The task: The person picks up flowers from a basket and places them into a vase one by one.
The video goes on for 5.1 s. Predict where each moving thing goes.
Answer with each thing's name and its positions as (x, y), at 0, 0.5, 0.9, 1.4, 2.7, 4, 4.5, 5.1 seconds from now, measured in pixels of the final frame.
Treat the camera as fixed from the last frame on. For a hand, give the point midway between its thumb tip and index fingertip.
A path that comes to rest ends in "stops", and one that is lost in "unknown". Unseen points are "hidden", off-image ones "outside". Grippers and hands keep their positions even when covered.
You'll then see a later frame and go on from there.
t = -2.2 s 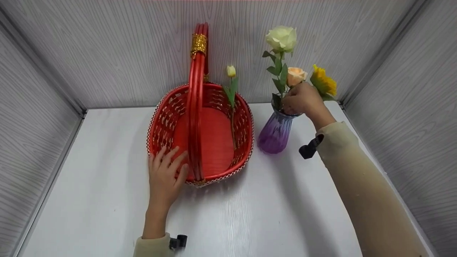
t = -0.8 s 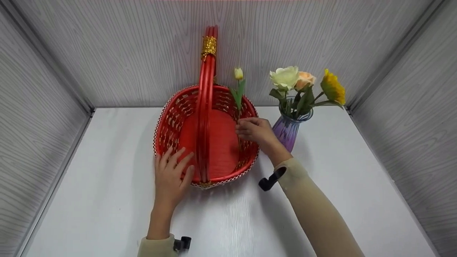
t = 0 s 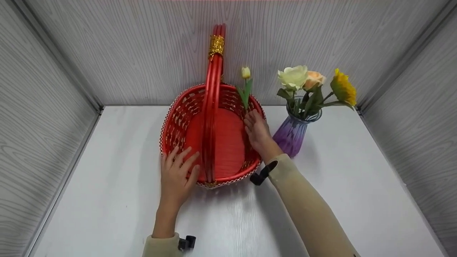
pale yellow tulip: (246, 107) (246, 107) (246, 108) (245, 109) (236, 107) (235, 118) (237, 116) (242, 118)
right hand: (249, 108) (250, 110) (245, 112) (238, 115) (237, 115) (229, 118) (231, 116) (236, 119)

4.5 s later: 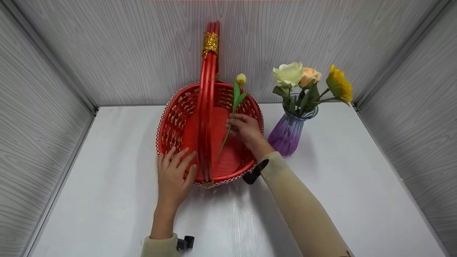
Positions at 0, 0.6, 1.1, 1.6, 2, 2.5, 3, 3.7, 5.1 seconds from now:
pale yellow tulip: (233, 114) (238, 116) (248, 115) (259, 113) (275, 111) (302, 105) (344, 85) (348, 80) (305, 89)
right hand: (227, 114) (232, 117) (243, 120) (253, 121) (267, 121) (291, 111) (326, 90) (332, 85) (297, 97)

